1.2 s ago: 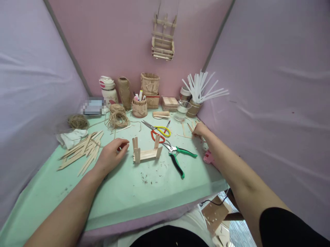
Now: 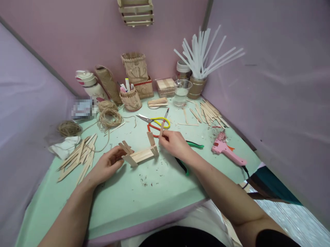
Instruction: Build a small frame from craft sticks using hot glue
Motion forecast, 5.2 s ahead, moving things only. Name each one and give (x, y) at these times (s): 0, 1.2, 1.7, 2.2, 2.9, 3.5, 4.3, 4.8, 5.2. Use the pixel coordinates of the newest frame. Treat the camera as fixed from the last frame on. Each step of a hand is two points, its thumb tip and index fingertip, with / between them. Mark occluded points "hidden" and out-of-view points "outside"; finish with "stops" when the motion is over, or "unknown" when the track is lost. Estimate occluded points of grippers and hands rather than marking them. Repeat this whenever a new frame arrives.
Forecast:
short wooden craft stick: (162, 128) (157, 139) (154, 140) (153, 139) (154, 140) (154, 141) stops
left hand: (126, 161)/(130, 151) (145, 135)/(153, 134) (151, 136)/(157, 139) (141, 138)/(154, 138) (148, 144)/(153, 144) (149, 139)/(153, 143) stops
right hand: (162, 137)/(163, 144) (156, 144)/(154, 149) (156, 145)/(155, 150) (156, 145)/(157, 151) (156, 146)/(158, 151) stops

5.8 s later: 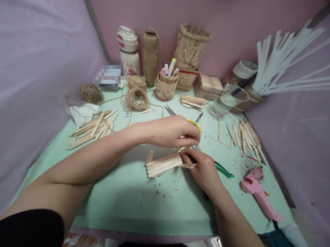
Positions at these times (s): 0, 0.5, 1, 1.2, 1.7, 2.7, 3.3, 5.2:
short wooden craft stick: (182, 148) (171, 119) (170, 147) (169, 148) (167, 150) (168, 149) (188, 140) (177, 138)
left hand: (194, 142)/(195, 149) (176, 105)/(173, 112) (171, 136)/(171, 141) (170, 138)/(171, 143) (169, 140)/(168, 145) (170, 138)/(166, 145) (192, 127)/(193, 133) (184, 127)/(178, 132)
right hand: (184, 154)/(180, 157) (188, 154)/(185, 151) (188, 156)/(184, 155) (187, 157)/(183, 155) (186, 158)/(183, 156) (187, 158)/(182, 157) (184, 173)/(191, 157) (165, 181)/(165, 182)

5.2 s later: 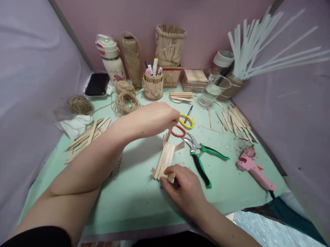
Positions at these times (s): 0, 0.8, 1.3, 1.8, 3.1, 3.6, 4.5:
pink hot glue gun: (251, 165) (251, 165) (263, 164) (229, 148) (200, 144) (198, 144) (193, 140)
right hand: (165, 176)/(166, 176) (244, 169)/(254, 165) (257, 165)/(261, 169) (224, 154)/(213, 147) (203, 149)/(194, 152) (201, 149)/(189, 149) (195, 143)/(190, 151)

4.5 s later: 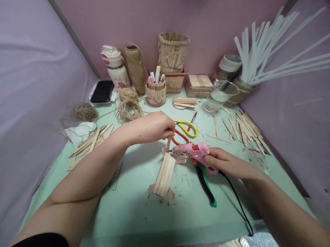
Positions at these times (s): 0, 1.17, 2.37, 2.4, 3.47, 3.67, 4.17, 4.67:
pink hot glue gun: (196, 152) (237, 204) (184, 185) (184, 184) (181, 181) stops
left hand: (169, 132)/(170, 138) (170, 137)/(167, 144) (170, 137)/(166, 145) (170, 137)/(166, 145) (171, 135)/(169, 142) stops
right hand: (199, 157)/(193, 164) (234, 208)/(208, 188) (190, 192)/(182, 177) (190, 192)/(182, 177) stops

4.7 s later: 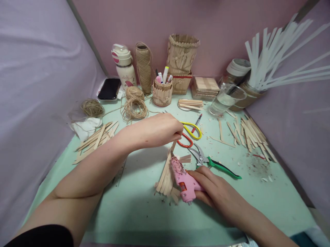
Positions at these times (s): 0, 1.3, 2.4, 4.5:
pink hot glue gun: (185, 181) (185, 181) (185, 182) (269, 185)
right hand: (192, 191)/(185, 175) (192, 190)/(185, 176) (193, 191)/(186, 176) (264, 191)/(267, 183)

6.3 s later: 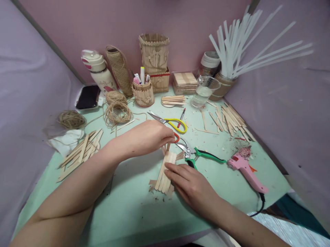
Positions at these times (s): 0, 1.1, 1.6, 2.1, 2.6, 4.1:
left hand: (175, 139)/(174, 143) (174, 135)/(169, 141) (174, 136)/(166, 143) (175, 137)/(169, 144) (174, 139)/(171, 144) (171, 138)/(172, 145)

